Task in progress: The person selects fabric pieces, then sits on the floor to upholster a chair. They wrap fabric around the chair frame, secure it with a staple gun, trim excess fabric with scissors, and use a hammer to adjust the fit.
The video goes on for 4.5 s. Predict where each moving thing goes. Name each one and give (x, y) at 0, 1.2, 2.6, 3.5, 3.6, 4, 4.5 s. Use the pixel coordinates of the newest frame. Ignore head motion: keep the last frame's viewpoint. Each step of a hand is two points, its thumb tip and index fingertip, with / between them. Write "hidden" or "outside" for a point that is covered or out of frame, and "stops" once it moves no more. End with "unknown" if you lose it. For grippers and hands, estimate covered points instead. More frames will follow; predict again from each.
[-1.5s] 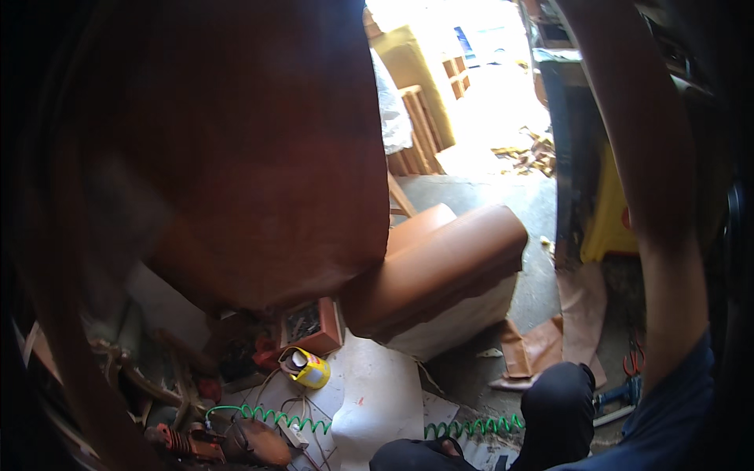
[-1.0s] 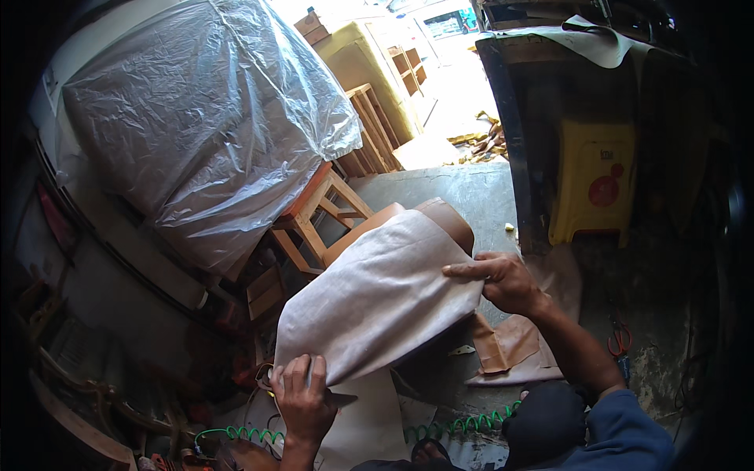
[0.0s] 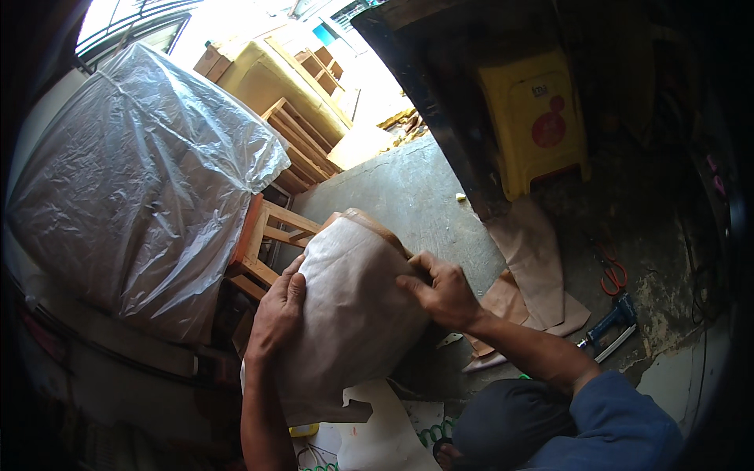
brown faux leather sheet with pale backing: (348, 318) (351, 292) (357, 267) (361, 261) (358, 253) (361, 245) (357, 242)
blue pneumatic staple gun: (614, 320) (614, 320) (614, 320) (616, 316) (617, 316) (602, 280) (442, 281)
left hand: (301, 274)/(301, 259) (316, 191)/(306, 177) (366, 296)/(333, 237) (366, 281)/(334, 225) (369, 275)/(335, 219) (377, 251)/(336, 203) (378, 255)/(331, 210)
right hand: (398, 284)/(406, 272) (401, 277)/(405, 271) (404, 263)/(399, 251) (606, 328)/(613, 330) (600, 320)/(609, 324) (591, 286)/(591, 284) (438, 296)/(439, 264)

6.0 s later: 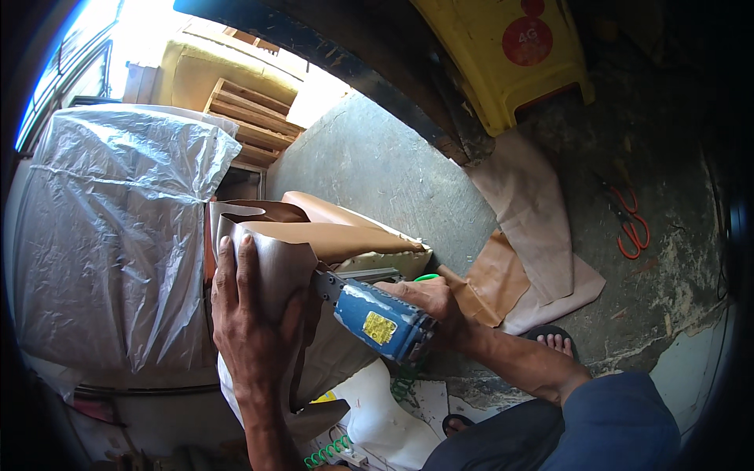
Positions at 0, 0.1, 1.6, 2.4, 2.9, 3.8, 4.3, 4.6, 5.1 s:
brown faux leather sheet with pale backing: (277, 283) (278, 283) (272, 285) (255, 254) (254, 266) (254, 261) stops
blue pneumatic staple gun: (379, 318) (372, 317) (321, 351) (357, 270) (334, 349) (306, 379) (291, 374) (292, 364) (297, 335)
left hand: (294, 293)/(247, 240) (296, 292)/(246, 238) (293, 322)/(239, 264) (278, 326)/(235, 276) (274, 352)/(259, 316) (273, 366)/(251, 322) (279, 366)/(253, 322) stops
right hand: (396, 316)/(382, 286) (394, 316)/(377, 290) (378, 323)/(365, 297) (367, 291)/(371, 279) (352, 358)/(336, 333) (343, 383)/(329, 357) (341, 369)/(328, 342) (342, 357)/(330, 329) (342, 333)/(331, 307)

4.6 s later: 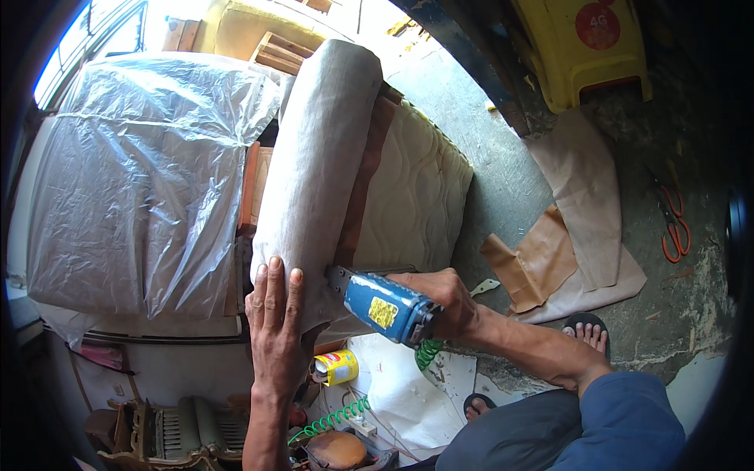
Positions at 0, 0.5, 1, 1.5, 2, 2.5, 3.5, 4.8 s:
brown faux leather sheet with pale backing: (306, 200) (304, 198) (302, 194) (303, 193) (304, 189) (304, 189) (304, 187) (336, 87)
blue pneumatic staple gun: (386, 306) (386, 277) (391, 256) (397, 234) (400, 211) (402, 188) (409, 150) (618, 259)
left hand: (318, 326)/(297, 271) (319, 324)/(295, 272) (319, 325)/(295, 274) (316, 328)/(294, 276) (322, 327)/(293, 279) (317, 331)/(292, 279) (319, 331)/(292, 281) (339, 158)/(305, 121)
right hand: (391, 318)/(384, 284) (396, 290)/(388, 260) (403, 269)/(400, 240) (413, 240)/(408, 214) (417, 216)/(412, 192) (422, 199)/(417, 177) (426, 168)/(425, 152) (627, 256)/(618, 264)

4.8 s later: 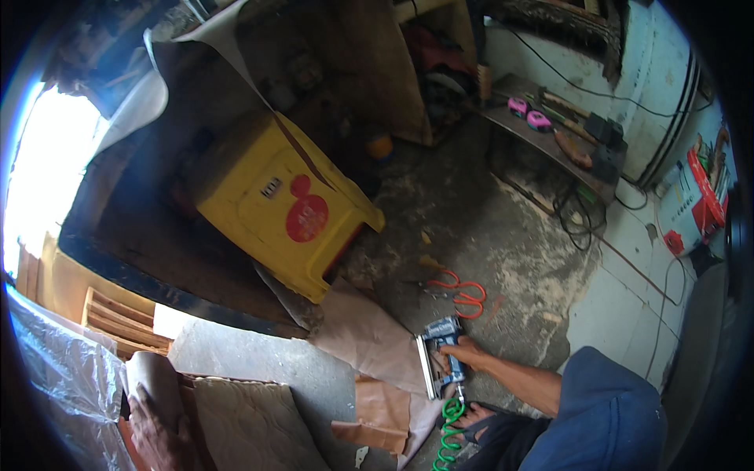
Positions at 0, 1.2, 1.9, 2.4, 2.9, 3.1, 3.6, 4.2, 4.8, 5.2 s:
brown faux leather sheet with pale backing: (155, 383) outside outside (179, 464) (171, 453) (171, 454) (168, 452) (167, 451) (167, 450) (166, 445)
claw hammer with wooden handle: hidden hidden hidden (253, 387) (208, 399) (209, 398) (215, 408) (222, 424) (228, 427) (242, 424)
left hand: (185, 435)/(150, 414) (146, 390)/(125, 382) (143, 387)/(127, 378) (128, 359)/(137, 365) (124, 355)/(131, 361) (122, 353)/(130, 360) (120, 351)/(128, 355) (121, 349)/(129, 354) (120, 340)/(127, 344) (118, 328)/(124, 332)
right hand: (446, 344)/(445, 353) (538, 204)/(542, 199) (566, 178)/(568, 162) (281, 411)/(276, 401) (227, 424)/(226, 406) (228, 423)/(227, 406) (236, 437)/(235, 419) (242, 449)/(238, 430) stops

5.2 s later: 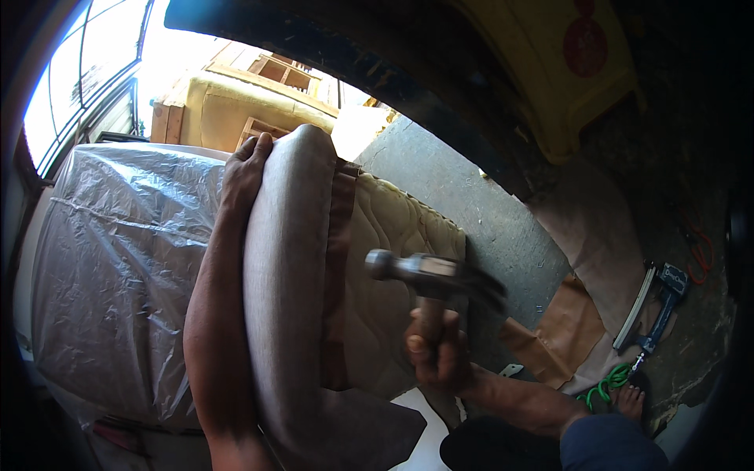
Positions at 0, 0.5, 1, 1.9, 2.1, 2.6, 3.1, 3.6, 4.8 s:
brown faux leather sheet with pale backing: (286, 294) (288, 299) (292, 305) (304, 311) (312, 308) (326, 299) (328, 305) hidden (390, 306)
partly upholstered brown chair: (365, 300) (365, 300) (365, 300) (365, 300) (365, 300) (365, 300) (365, 300) (365, 300) (332, 294)
claw hammer with wooden handle: (430, 304) (378, 312) (387, 348) (400, 419) (409, 411) (717, 309) hidden hidden hidden
left hand: (268, 134)/(278, 142) (269, 133)/(279, 138) (270, 132)/(280, 140) (274, 130)/(281, 137) (275, 130)/(283, 140) (253, 172)/(258, 176) (318, 284)/(324, 288) (171, 359)/(164, 308) (369, 425)/(350, 419)
right hand: (399, 337)/(407, 311) (394, 350)/(401, 321) (398, 387)/(404, 361) (408, 419)/(401, 399) (439, 405)/(433, 389) (714, 328)/(720, 311) (724, 300)/(727, 275) (659, 273)/(653, 253) (375, 163)/(391, 170)

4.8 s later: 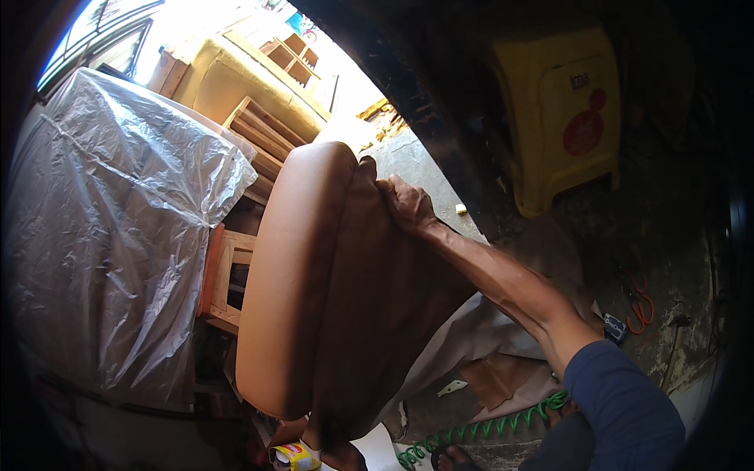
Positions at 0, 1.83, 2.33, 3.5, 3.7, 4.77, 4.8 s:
brown faux leather sheet with pale backing: (383, 306) (247, 370) (258, 341) (282, 358) (294, 347) (363, 330) (366, 330)
partly upholstered brown chair: (318, 288) (295, 326) (293, 314) (318, 334) (320, 324) (351, 319) (351, 319)
blue pneumatic staple gun: (613, 329) (613, 329) (613, 329) (613, 329) (613, 329) (597, 350) (597, 350)
left hand: (324, 420)/(304, 413) (258, 396)/(232, 382) (329, 371)/(298, 322) (266, 435)/(285, 425) (266, 435)/(281, 426) (372, 349)/(326, 301) (371, 349)/(325, 302)
right hand: (379, 180)/(387, 189) (391, 297)/(417, 246) (368, 255)/(392, 225) (401, 251)/(441, 271) (401, 254)/(430, 278) (582, 339)/(583, 344) (599, 343)/(600, 348)

